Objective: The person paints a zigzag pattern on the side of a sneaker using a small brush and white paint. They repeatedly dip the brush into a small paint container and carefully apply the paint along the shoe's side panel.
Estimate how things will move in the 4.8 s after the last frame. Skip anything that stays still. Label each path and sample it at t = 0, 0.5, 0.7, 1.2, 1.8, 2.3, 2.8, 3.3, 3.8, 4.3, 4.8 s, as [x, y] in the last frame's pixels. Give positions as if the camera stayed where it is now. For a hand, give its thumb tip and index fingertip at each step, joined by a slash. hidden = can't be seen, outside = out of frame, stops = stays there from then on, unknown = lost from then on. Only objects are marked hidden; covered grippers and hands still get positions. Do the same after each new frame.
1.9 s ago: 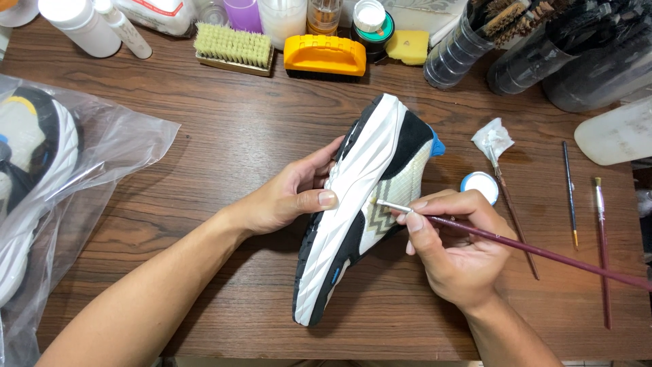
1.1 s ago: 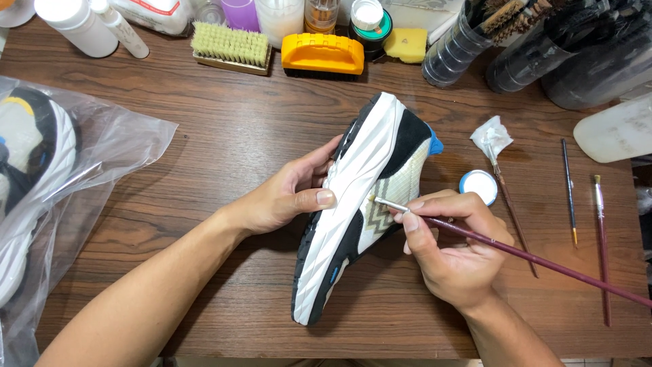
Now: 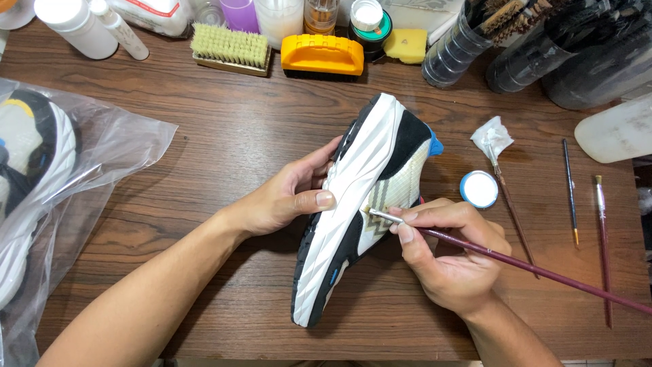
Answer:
multicolored sneaker with white sole: [363, 204] [363, 205] [363, 205] [363, 205] [363, 205] [362, 205] [362, 205] [362, 205] [362, 205] [358, 190] [308, 153]
long maroon paintbrush: [509, 260] [512, 264] [511, 264] [511, 267] [513, 266] [511, 266] [508, 270] [508, 271] [508, 272] [499, 307] [424, 268]
left hand: [331, 199]/[347, 137] [330, 200]/[345, 139] [330, 200]/[346, 138] [331, 199]/[348, 139] [331, 199]/[345, 138] [330, 200]/[346, 138] [330, 199]/[347, 139] [330, 201]/[346, 139] [330, 199]/[346, 138] [310, 197]/[351, 134] [343, 228]/[356, 187]
right hand: [402, 225]/[411, 224] [403, 227]/[412, 226] [403, 225]/[411, 227] [402, 228]/[412, 231] [405, 232]/[412, 234] [403, 233]/[410, 234] [397, 226]/[407, 227] [398, 227]/[408, 228] [401, 229]/[410, 231] [470, 301]/[494, 299] [391, 240]/[393, 238]

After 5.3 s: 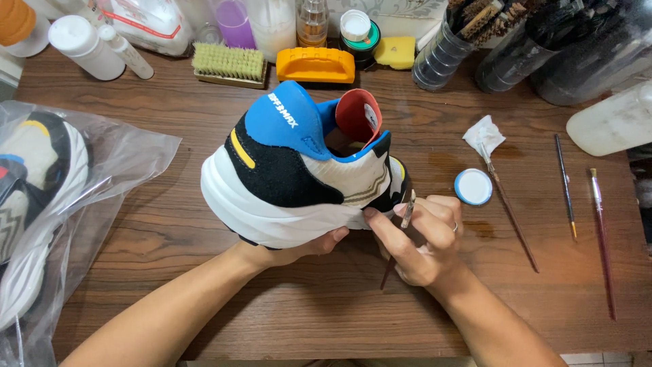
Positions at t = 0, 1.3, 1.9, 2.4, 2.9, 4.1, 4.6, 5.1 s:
multicolored sneaker with white sole: [304, 171] [331, 142] [332, 141] [333, 141] [331, 141] [351, 145] [363, 207] [378, 202]
long maroon paintbrush: [398, 241] [582, 229] [578, 232] [577, 226] [577, 225] [534, 290] [529, 301] [552, 302]
left hand: [351, 218]/[333, 172] [345, 190]/[340, 160] [343, 188]/[340, 156] [344, 189]/[339, 157] [340, 193]/[332, 157] [312, 182]/[314, 131] [324, 270]/[254, 176] [370, 257]/[351, 214]
right hand: [377, 226]/[368, 213] [513, 193]/[520, 193] [518, 189]/[518, 197] [515, 188]/[513, 197] [513, 187]/[511, 196] [501, 244]/[502, 224] [495, 254]/[494, 237] [528, 261]/[524, 234]

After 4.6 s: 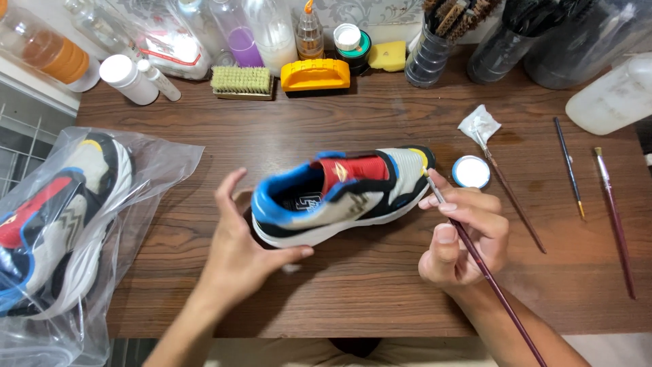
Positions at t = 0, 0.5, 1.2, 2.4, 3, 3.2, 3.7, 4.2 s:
multicolored sneaker with white sole: [343, 196] [357, 191] [344, 191] [338, 195] stops
long maroon paintbrush: [482, 265] [501, 264] [478, 237] [434, 240] [432, 242] stops
left hand: [310, 254]/[245, 173] [338, 234]/[319, 196] [316, 172]/[304, 185] [308, 177]/[304, 187] stops
right hand: [450, 224]/[450, 210] [475, 227]/[476, 204] [416, 212]/[436, 203] [376, 210]/[388, 211] [371, 212]/[384, 212] [369, 216]/[383, 214] stops

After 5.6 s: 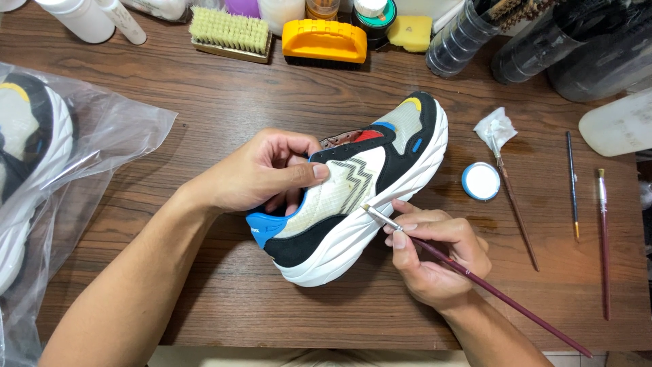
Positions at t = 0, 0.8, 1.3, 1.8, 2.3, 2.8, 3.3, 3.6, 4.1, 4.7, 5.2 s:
long maroon paintbrush: [474, 277] [477, 274] [478, 272] [479, 274] [480, 273] [478, 274] [482, 276] [486, 276] [487, 277] [506, 269] [481, 273]
left hand: [328, 174]/[318, 185] [329, 174]/[321, 184] [329, 174]/[321, 184] [330, 175]/[317, 184] [329, 175]/[320, 185] [329, 174]/[317, 185] [328, 175]/[320, 184] [330, 174]/[313, 186] [352, 205]/[361, 189] [354, 206]/[363, 187] [353, 207]/[360, 183]
right hand: [397, 232]/[414, 232] [401, 227]/[416, 229] [404, 225]/[418, 227] [403, 228]/[417, 229] [403, 224]/[416, 226] [402, 229]/[417, 231] [406, 228]/[419, 230] [412, 228]/[426, 230] [417, 235]/[419, 226] [426, 234]/[432, 231] [421, 239]/[433, 233]

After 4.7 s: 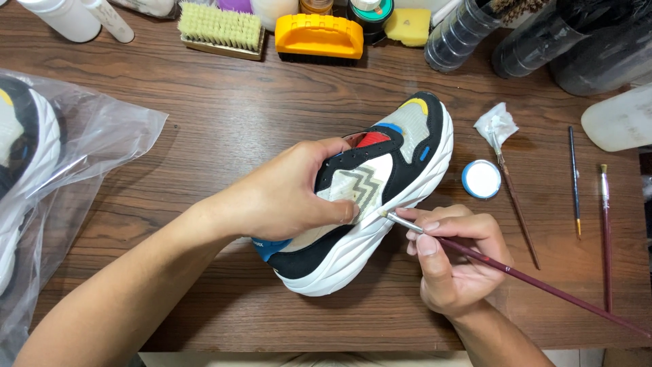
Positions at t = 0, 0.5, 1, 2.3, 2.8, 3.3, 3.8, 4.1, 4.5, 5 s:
long maroon paintbrush: [512, 272] [485, 277] [467, 277] [445, 285] [444, 285] [445, 283] [447, 283] [471, 275] stops
right hand: [428, 236]/[434, 232] [423, 240]/[436, 235] [405, 246]/[419, 242] [394, 255]/[403, 249] [393, 255]/[408, 250] [394, 253]/[407, 248] [393, 254]/[408, 246] [406, 237]/[424, 238] [403, 233]/[417, 233] [404, 236]/[419, 235]

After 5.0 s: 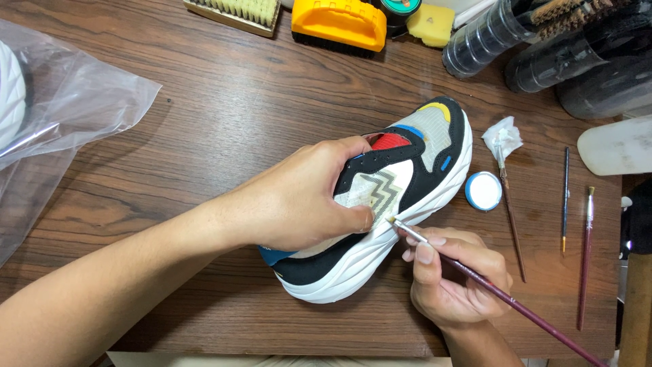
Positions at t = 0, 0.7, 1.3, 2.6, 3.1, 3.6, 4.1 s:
multicolored sneaker with white sole: [372, 201] [381, 203] [365, 217] stops
long maroon paintbrush: [497, 293] [550, 281] [533, 181] [507, 139] stops
left hand: [367, 214]/[377, 183] [375, 215]/[386, 184] [356, 224]/[378, 195] [358, 225]/[369, 198] stops
right hand: [425, 244]/[441, 244] [471, 252]/[491, 244] [442, 230]/[427, 227] [410, 216]/[398, 221] [416, 212]/[407, 221] [411, 217]/[398, 222] [410, 218]/[396, 222]

